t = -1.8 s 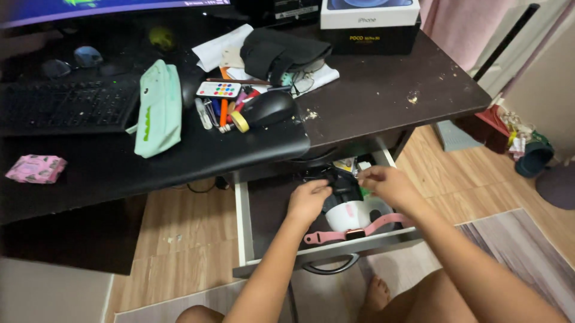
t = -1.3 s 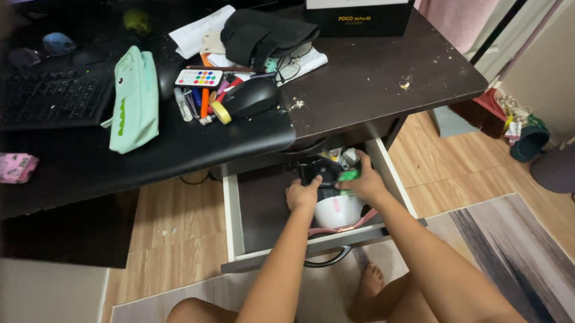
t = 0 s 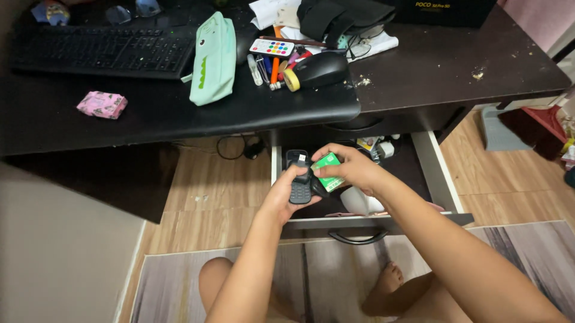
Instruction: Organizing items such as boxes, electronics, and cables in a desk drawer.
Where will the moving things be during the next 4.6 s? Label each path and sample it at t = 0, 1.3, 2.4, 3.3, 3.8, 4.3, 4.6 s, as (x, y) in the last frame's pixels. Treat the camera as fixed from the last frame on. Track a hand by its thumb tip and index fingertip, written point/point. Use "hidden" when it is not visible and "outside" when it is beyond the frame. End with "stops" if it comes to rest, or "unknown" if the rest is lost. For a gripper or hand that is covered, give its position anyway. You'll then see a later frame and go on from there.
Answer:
black keypad phone: hidden (316, 163) (448, 49) (461, 38) stops
gray keypad phone: (300, 186) hidden hidden hidden hidden (316, 177) (342, 189)
small green box: (329, 171) (338, 182) hidden (345, 174) (340, 177) (340, 162) (363, 170)
small black USB adapter: (300, 164) hidden (301, 187) stops
left hand: (303, 168)/(311, 169) (314, 168)/(313, 164) (419, 81)/(424, 56) (314, 175)/(314, 166) (335, 211)/(316, 168) (322, 180)/(320, 174) (344, 192)/(345, 179)
right hand: (317, 173)/(314, 161) (336, 165)/(326, 147) (449, 61)/(456, 41) (350, 168)/(354, 148) (340, 191)/(346, 163) (337, 174)/(345, 150) (362, 187)/(368, 158)

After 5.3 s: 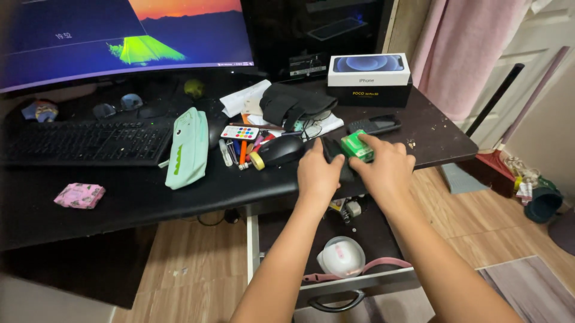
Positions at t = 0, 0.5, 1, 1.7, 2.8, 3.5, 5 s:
gray keypad phone: (336, 157) (339, 142) (328, 145) stops
small green box: (357, 146) (356, 126) stops
round white plastic cup: (342, 257) (342, 257) (342, 257) (339, 249) (339, 236) (306, 181) (238, 132)
left hand: (342, 156)/(318, 139) (340, 138)/(323, 133) (348, 197)/(350, 187) (330, 249)/(327, 241) (329, 238)/(326, 228) (286, 185)/(292, 173) (308, 198)/(306, 190)
right hand: (352, 163)/(362, 136) (350, 143)/(364, 115) (364, 181)/(373, 163) (346, 243)/(347, 229) (341, 232)/(338, 228) (350, 178)/(320, 163) (311, 188)/(298, 181)

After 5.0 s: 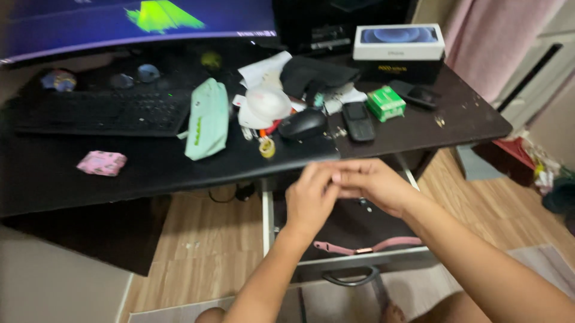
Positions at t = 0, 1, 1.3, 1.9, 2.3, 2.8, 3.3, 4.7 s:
smartwatch with pink strap: (364, 250) (350, 233) (354, 216) (360, 134) (354, 111) (352, 109) stops
left hand: (337, 180)/(336, 172) (331, 230)/(332, 230) (345, 214)/(341, 217) (337, 131)/(339, 126) (318, 104)/(324, 98) (364, 109)/(356, 109) (353, 213)/(351, 209) (295, 214)/(287, 218)
right hand: (340, 171)/(325, 163) (360, 237)/(356, 238) (364, 221)/(355, 221) (379, 140)/(366, 127) (381, 105)/(375, 96) (363, 112)/(356, 105) (366, 209)/(364, 203) (329, 242)/(334, 208)

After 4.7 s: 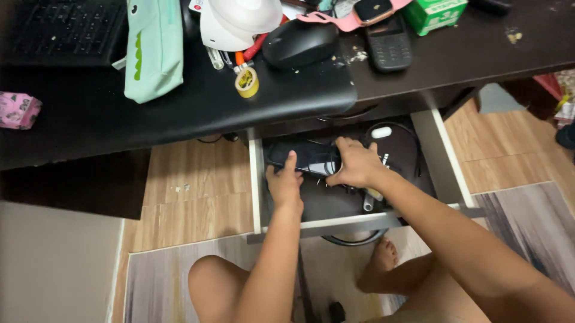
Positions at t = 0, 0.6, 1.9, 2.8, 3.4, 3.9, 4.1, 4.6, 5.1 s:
black smartphone with cable: (304, 158) (306, 162) outside outside outside outside stops
ID card in plastic holder: hidden (376, 184) (376, 184) (376, 184) (376, 184) (376, 184) (376, 184) (376, 184) (371, 173)
left hand: (293, 154)/(282, 156) (292, 158)/(281, 159) (327, 89)/(324, 76) outside outside outside (380, 36)/(385, 26) (388, 155)/(388, 148) (362, 170)/(365, 164)
right hand: (331, 186)/(339, 147) (345, 196)/(335, 138) outside/(327, 13) outside outside outside (381, 44)/(364, 31) (387, 158)/(385, 146) (390, 194)/(381, 171)

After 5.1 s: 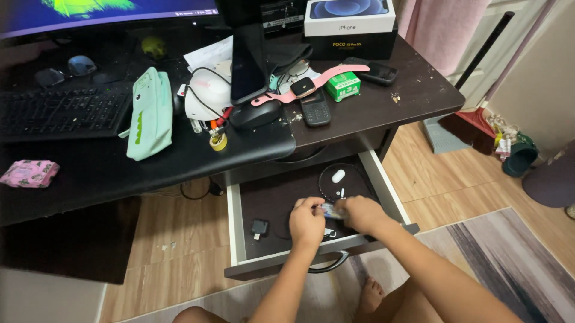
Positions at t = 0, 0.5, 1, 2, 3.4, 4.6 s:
ID card in plastic holder: (331, 211) (324, 184) (299, 92) (297, 70) stops
black headband: (340, 180) (340, 180) (340, 180) hidden (313, 176) (315, 64)
left hand: (320, 207)/(322, 202) (311, 183)/(307, 178) (288, 116)/(299, 99) (346, 185)/(347, 173) (301, 187)/(284, 168) (309, 92)/(294, 73)
right hand: (348, 226)/(338, 207) (336, 185)/(329, 181) (320, 95)/(316, 74) (357, 175)/(346, 167) (343, 186)/(336, 187) (346, 59)/(351, 54)

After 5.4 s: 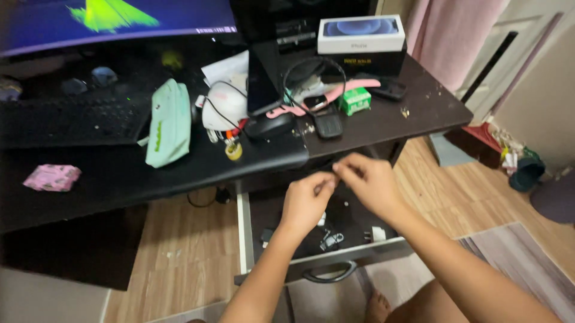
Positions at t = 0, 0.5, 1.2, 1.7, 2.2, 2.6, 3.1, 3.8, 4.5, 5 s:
white charger plug: (377, 234) hidden hidden hidden (304, 229) (309, 229) (298, 219) (279, 204) (198, 143) (194, 138)
bunch of earphones and small USB accessories: (330, 238) (330, 238) (291, 239) (291, 242) (285, 225) (289, 221) (294, 230) stops
small black USB adapter: (267, 237) (274, 237) (280, 236) hidden hidden hidden hidden hidden (245, 250) (245, 250)
left hand: (330, 181)/(331, 176) (280, 245)/(283, 223) (289, 253)/(277, 224) (289, 256)/(284, 240) (283, 214)/(288, 213) (288, 219)/(289, 217) (279, 202)/(263, 213) (285, 221)/(277, 209) (208, 145)/(190, 133) (210, 168)/(197, 146)
right hand: (338, 165)/(340, 166) (361, 247)/(357, 226) (317, 258)/(295, 231) (308, 256)/(298, 233) (294, 223)/(291, 209) (298, 226)/(292, 210) (293, 218)/(309, 212) (281, 204)/(270, 197) (225, 138)/(220, 122) (226, 156)/(215, 141)

